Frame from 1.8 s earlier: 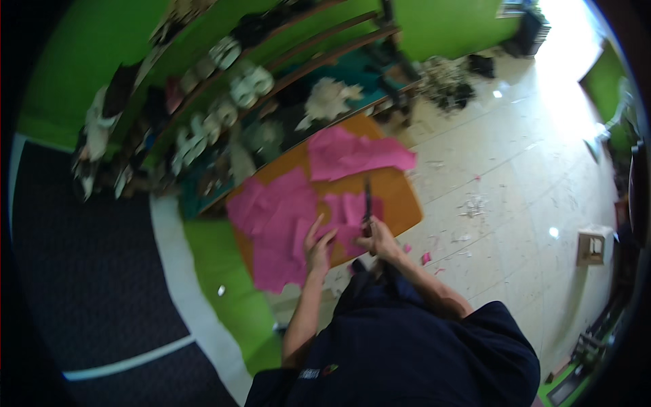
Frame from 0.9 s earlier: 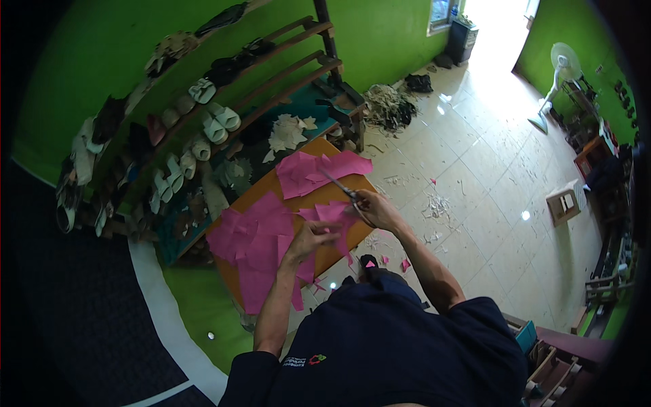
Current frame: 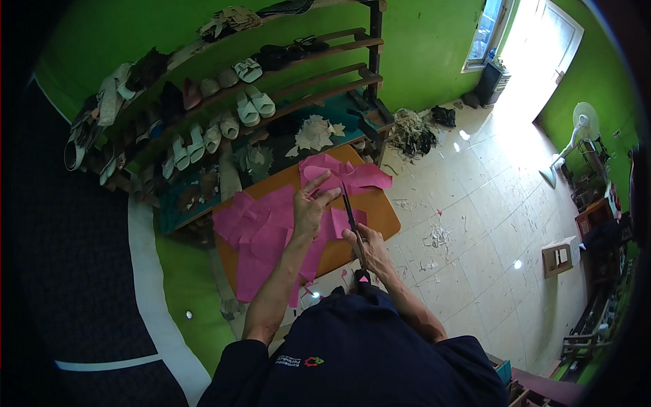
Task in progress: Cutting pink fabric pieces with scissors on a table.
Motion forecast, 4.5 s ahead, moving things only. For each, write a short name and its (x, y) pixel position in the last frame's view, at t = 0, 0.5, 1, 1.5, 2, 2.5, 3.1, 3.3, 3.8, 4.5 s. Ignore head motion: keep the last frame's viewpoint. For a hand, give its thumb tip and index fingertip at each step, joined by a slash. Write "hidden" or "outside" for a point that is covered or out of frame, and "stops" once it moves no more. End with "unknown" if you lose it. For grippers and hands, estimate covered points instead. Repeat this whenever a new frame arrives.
large dark scissors: (352, 221) (361, 217) (366, 214) (365, 209) (364, 212) (363, 217) (363, 212) (363, 212) (366, 215) (368, 220)
small pink fabric piece: (325, 178) (338, 182) (340, 177) (342, 177) (340, 172) (342, 168) (347, 173) stops
left hand: (337, 193)/(329, 173) (351, 198)/(346, 177) (354, 194)/(349, 174) (355, 193)/(350, 172) (351, 191)/(347, 170) (349, 190)/(346, 168) (354, 199)/(349, 170) (354, 198)/(350, 168) (351, 198)/(351, 168) (345, 196)/(349, 170)
right hand: (343, 232)/(356, 245) (355, 227)/(363, 245) (357, 221)/(365, 238) (358, 219)/(366, 237) (356, 222)/(364, 238) (356, 226)/(364, 240) (357, 220)/(362, 234) (358, 221)/(364, 235) (359, 224)/(368, 239) (364, 230)/(376, 245)

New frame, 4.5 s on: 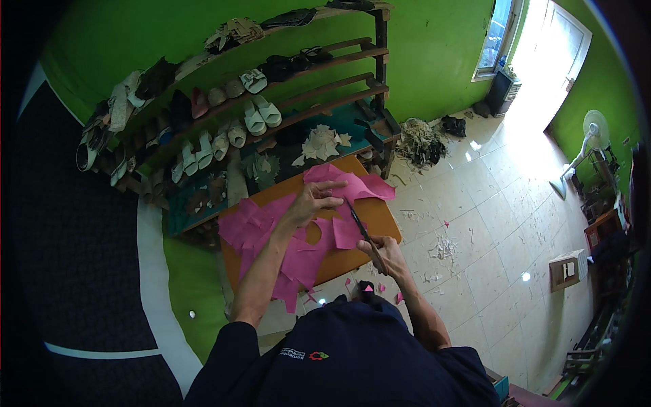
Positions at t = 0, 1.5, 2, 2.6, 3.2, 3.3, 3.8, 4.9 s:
small pink fabric piece: (348, 188) (358, 204) (358, 199) (353, 199) (352, 199) (352, 198) (347, 198) (345, 200)
left hand: (341, 207)/(347, 182) (348, 217)/(356, 195) (348, 210)/(354, 191) (345, 214)/(353, 193) (343, 215)/(350, 192) (343, 214)/(349, 191) stops

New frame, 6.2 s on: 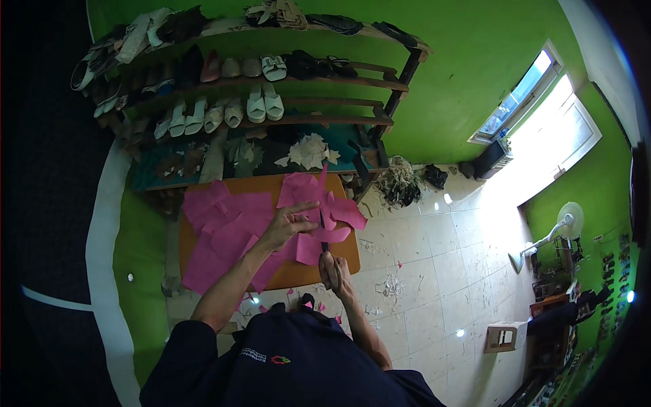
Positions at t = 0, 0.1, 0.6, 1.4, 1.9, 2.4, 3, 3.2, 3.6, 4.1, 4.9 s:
large dark scissors: (324, 245) (325, 242) (324, 237) (324, 238) (325, 236) (322, 237) (321, 237) (322, 241) (325, 240) (333, 245) (344, 262)
small pink fabric piece: (322, 215) (323, 211) (321, 208) (319, 211) (316, 217) (314, 217) (308, 213) (307, 216) (312, 220) (320, 224) (323, 242)
left hand: (315, 227)/(318, 204) (315, 225)/(318, 202) (315, 218)/(314, 197) (318, 219)/(315, 200) (317, 223)/(316, 207) (315, 223)/(314, 207) (307, 223)/(311, 208) (307, 223)/(312, 208) (311, 230)/(317, 215) (320, 236)/(327, 220) (325, 251)/(334, 233)
right hand: (323, 252)/(324, 269) (324, 250)/(324, 268) (324, 245)/(321, 264) (319, 243)/(322, 260) (319, 240)/(317, 256) (316, 241)/(318, 258) (315, 244)/(319, 260) (315, 247)/(320, 264) (319, 246)/(320, 263) (327, 249)/(329, 267) (339, 269)/(338, 287)

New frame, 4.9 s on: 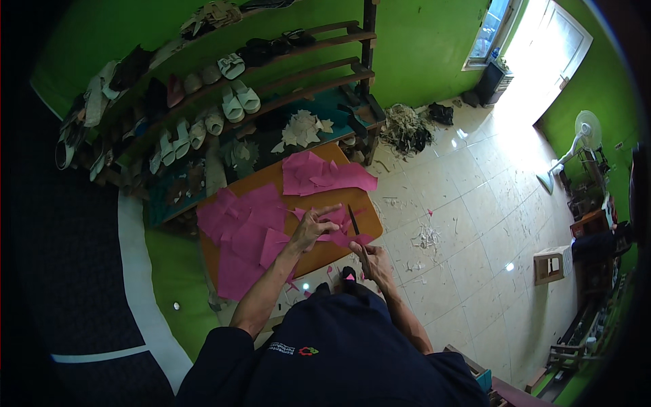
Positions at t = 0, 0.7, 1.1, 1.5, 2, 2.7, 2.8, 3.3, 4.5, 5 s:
large dark scissors: (358, 235) (379, 263) (352, 232) (342, 231) (364, 264) (330, 229) (326, 225) (312, 216) (309, 213) (307, 211)
small pink fabric piece: (335, 219) (324, 174) stops
jagged pink fabric piece: (336, 238) (336, 238) (336, 238) (318, 226) (326, 229) (273, 182) (271, 182) (264, 184) (256, 160) (259, 164)
left hand: (336, 229)/(340, 208) (314, 201)/(301, 191) (305, 241)/(301, 237) (305, 243)/(303, 238) (318, 247)/(321, 239) (294, 195)/(279, 173) (293, 196)/(275, 172) (290, 198)/(270, 170) (287, 191)/(258, 161) (288, 194)/(261, 160)
right hand: (354, 244)/(360, 261) (372, 271)/(379, 283) (354, 247)/(360, 236) (350, 239)/(353, 230) (370, 273)/(375, 270) (326, 245)/(336, 246) (319, 239)/(330, 244) (305, 230)/(320, 237) (300, 229)/(317, 239) (298, 226)/(318, 236)

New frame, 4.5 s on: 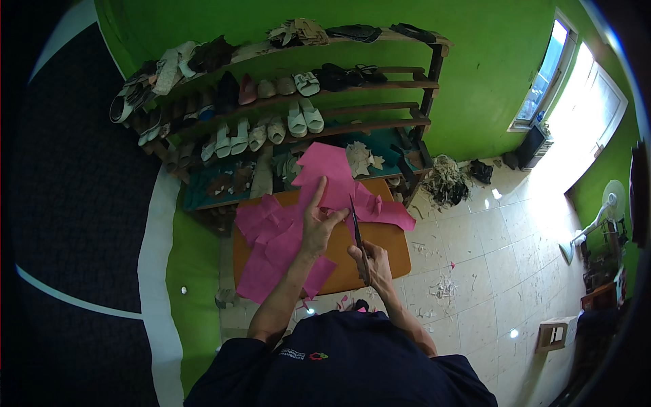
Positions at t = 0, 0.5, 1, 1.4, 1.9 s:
jagged pink fabric piece: (327, 175) (328, 179) (332, 185) (339, 186) (342, 185)
left hand: (346, 210)/(325, 176) (346, 213)/(328, 176) (345, 203)/(330, 176) (353, 210)/(340, 181) (351, 214)/(343, 182)

